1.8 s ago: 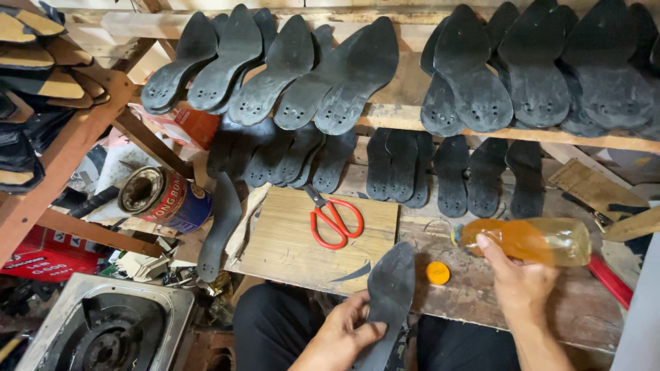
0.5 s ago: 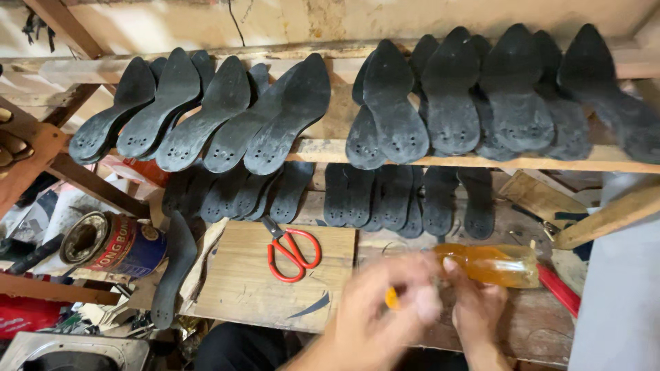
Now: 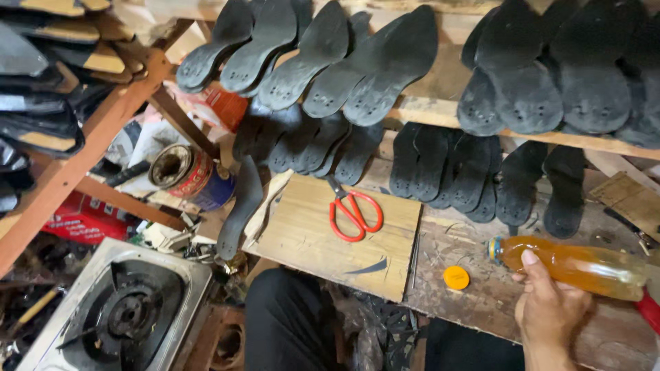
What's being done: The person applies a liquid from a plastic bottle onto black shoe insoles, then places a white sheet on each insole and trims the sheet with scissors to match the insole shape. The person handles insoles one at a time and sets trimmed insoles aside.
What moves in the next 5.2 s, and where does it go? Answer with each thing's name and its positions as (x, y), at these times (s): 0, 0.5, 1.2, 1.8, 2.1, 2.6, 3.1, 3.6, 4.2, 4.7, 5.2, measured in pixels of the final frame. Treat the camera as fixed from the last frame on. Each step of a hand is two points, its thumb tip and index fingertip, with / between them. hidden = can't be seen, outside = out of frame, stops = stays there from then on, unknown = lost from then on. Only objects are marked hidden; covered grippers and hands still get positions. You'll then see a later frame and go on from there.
plastic bottle of amber glue: (569, 266) (568, 266) (520, 258) (500, 262) (474, 276) (475, 293) (483, 287) (463, 293) (469, 282) (498, 264) (518, 249)
black insole: (242, 206) (242, 206) (242, 206) (405, 265) (414, 286) (412, 278) (411, 286) (409, 290) (413, 305) (410, 293) (411, 298)
right hand: (531, 258)/(542, 253) (526, 258)/(537, 254) (482, 254)/(487, 254) (461, 266)/(455, 256) (433, 271)/(440, 253) (441, 288)/(455, 268) (444, 283)/(455, 264) (432, 292)/(449, 261) (436, 274)/(450, 252) (460, 253)/(474, 239) (471, 252)/(477, 240)

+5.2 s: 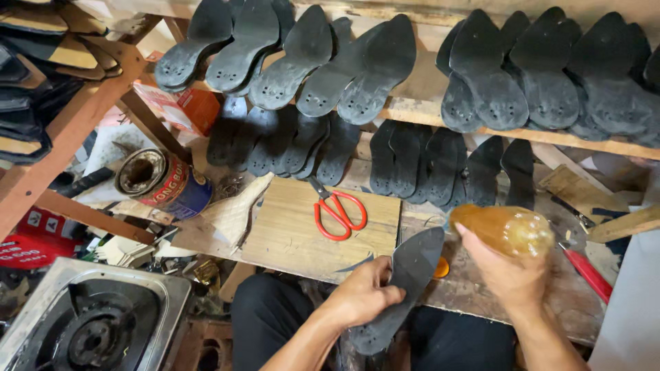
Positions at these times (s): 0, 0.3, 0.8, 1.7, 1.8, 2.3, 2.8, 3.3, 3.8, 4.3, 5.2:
plastic bottle of amber glue: (502, 230) (477, 260) (466, 275) (475, 270) (484, 259) (464, 273) (474, 299) (501, 252) (525, 273) (516, 264) (523, 272)
black insole: (405, 285) (401, 281) (399, 282) (405, 288) (405, 290) (409, 299) (392, 285) (409, 306) (404, 306) (382, 255) (483, 181)
left hand: (401, 297)/(399, 280) (400, 292)/(402, 274) (400, 288)/(403, 271) (409, 296)/(410, 278) (405, 297)/(406, 278) (411, 302)/(411, 285) (391, 290)/(393, 271) (407, 319)/(410, 296) (404, 319)/(408, 297) (388, 270)/(391, 240) (482, 181)/(463, 153)
right hand: (462, 236)/(466, 225) (442, 264)/(454, 239) (432, 281)/(444, 247) (443, 268)/(459, 244) (444, 256)/(459, 239) (428, 271)/(445, 242) (445, 305)/(450, 271) (461, 252)/(477, 234) (472, 264)/(483, 251) (488, 271)/(486, 262) (502, 280)/(504, 264)

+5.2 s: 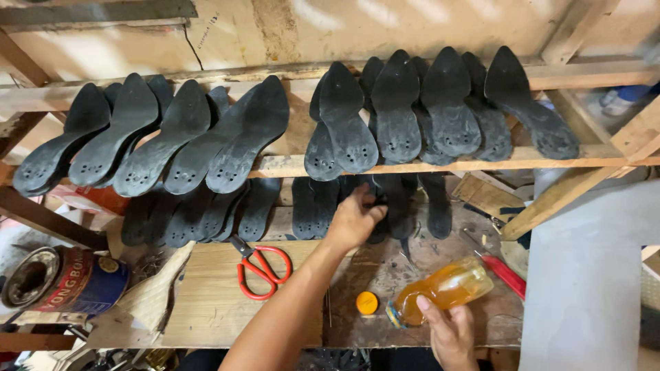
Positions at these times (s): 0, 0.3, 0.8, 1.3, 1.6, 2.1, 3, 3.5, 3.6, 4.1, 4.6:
plastic bottle of amber glue: (443, 290) (426, 286) (333, 287) (323, 264) (337, 266) (341, 268) (336, 268) (343, 268) (338, 271) (624, 280) outside
orange bottle cap: (367, 303) (367, 303) (367, 303) (365, 303) (386, 240) (344, 242) (333, 244) (357, 244) (348, 247) outside outside
left hand: (384, 208)/(365, 184) (360, 286)/(365, 233) (343, 310)/(341, 272) (342, 288)/(331, 262) (351, 294)/(329, 259) (349, 296)/(331, 252) (343, 296)/(327, 250) (340, 297)/(326, 261) (338, 298)/(329, 261) (343, 282)/(334, 252) (339, 276)/(336, 254)
right hand: (425, 302)/(427, 284) (421, 292)/(417, 277) (393, 275)/(373, 299) (359, 313)/(360, 294) (388, 257)/(388, 238) (344, 261)/(342, 240) (331, 264)/(321, 245) (328, 296)/(350, 252) (316, 290)/(337, 261) (580, 295)/(624, 269) outside

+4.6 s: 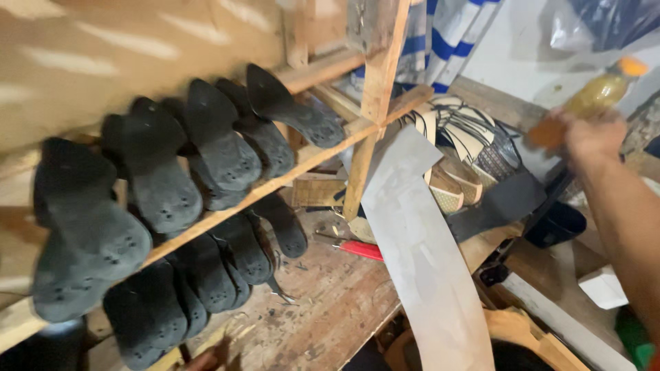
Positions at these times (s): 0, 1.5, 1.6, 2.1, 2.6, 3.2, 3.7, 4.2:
small white sheet: (405, 157) (405, 157) (405, 157) (399, 171) (279, 319) (274, 339) stops
left hand: (236, 356)/(219, 335) outside/(208, 357) outside/(209, 358) outside/(204, 360) outside outside/(214, 365) outside/(206, 368) outside/(208, 365)
right hand: (553, 104)/(581, 101) (467, 172)/(497, 146) (446, 170)/(473, 142) (425, 170)/(429, 151) (319, 290)/(312, 274) (314, 301)/(308, 283) (312, 309)/(305, 288) (317, 299)/(312, 283)

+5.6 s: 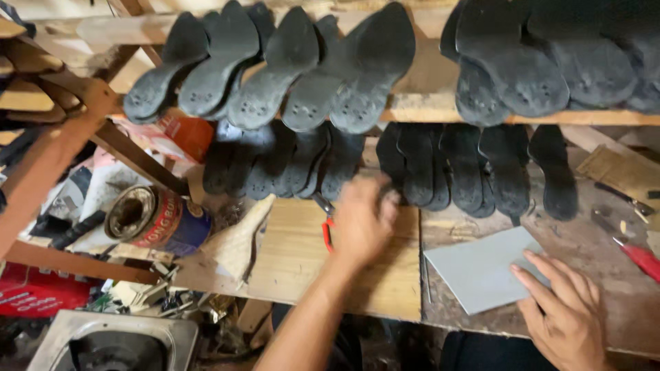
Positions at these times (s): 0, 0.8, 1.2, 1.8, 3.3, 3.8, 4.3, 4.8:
black insole: (342, 160) (362, 149) (368, 242) (419, 313) (415, 346) (413, 351) (413, 352) (446, 342)
small white sheet: (487, 269) (486, 271) (505, 272) (477, 276) (480, 300) (481, 304) (480, 306) (466, 349)
left hand: (392, 200)/(384, 181) (365, 164)/(347, 139) (386, 255)/(378, 236) (420, 309)/(425, 278) (425, 321)/(424, 295) (425, 315)/(422, 314) (423, 309)/(425, 309) (418, 347)/(419, 327)
right hand: (524, 297)/(516, 269) (530, 297)/(525, 270) (543, 293)/(550, 271) (504, 274)/(497, 263) (503, 298)/(496, 287) (499, 297)/(494, 286) (500, 303)/(496, 291) outside/(499, 346)

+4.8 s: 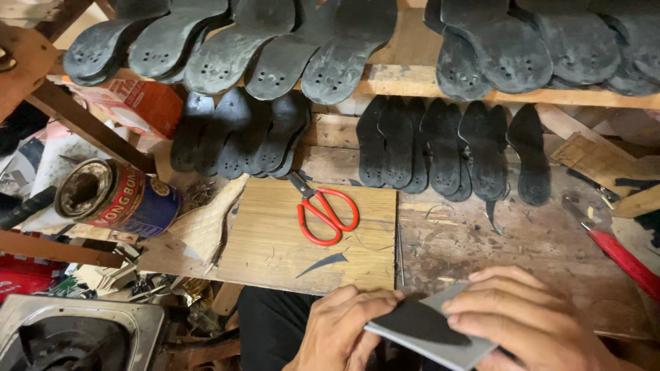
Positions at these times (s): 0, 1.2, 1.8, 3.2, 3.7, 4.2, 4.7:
black insole: (412, 322) (314, 267) (239, 260) (326, 226) (330, 227) (336, 233) (341, 236)
red-handled scissors: (323, 210) (323, 210) (311, 202) (394, 308) (397, 311) stops
small white sheet: (433, 328) (408, 260) (300, 270) (393, 217) (397, 220) (408, 229) (419, 236)
left hand: (385, 327)/(387, 307) (313, 304)/(334, 264) (260, 288)/(259, 264) (343, 249)/(343, 229) (346, 249)/(348, 232) (354, 258)/(353, 238) (355, 267)/(355, 243)
right hand: (472, 360)/(464, 325) (362, 346)/(346, 327) (322, 229)/(327, 210) (390, 329)/(385, 311) (393, 332)/(387, 317) (395, 335)/(388, 323) (404, 343)/(394, 334)

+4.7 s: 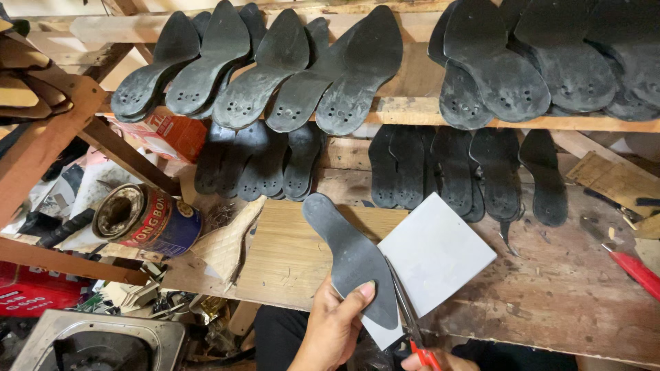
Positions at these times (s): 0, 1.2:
red-handled scissors: (415, 338) (472, 310)
small white sheet: (431, 258) (425, 277)
left hand: (368, 288)/(369, 264) (372, 300)/(379, 277)
right hand: (421, 370)/(411, 359) (464, 327)/(481, 308)

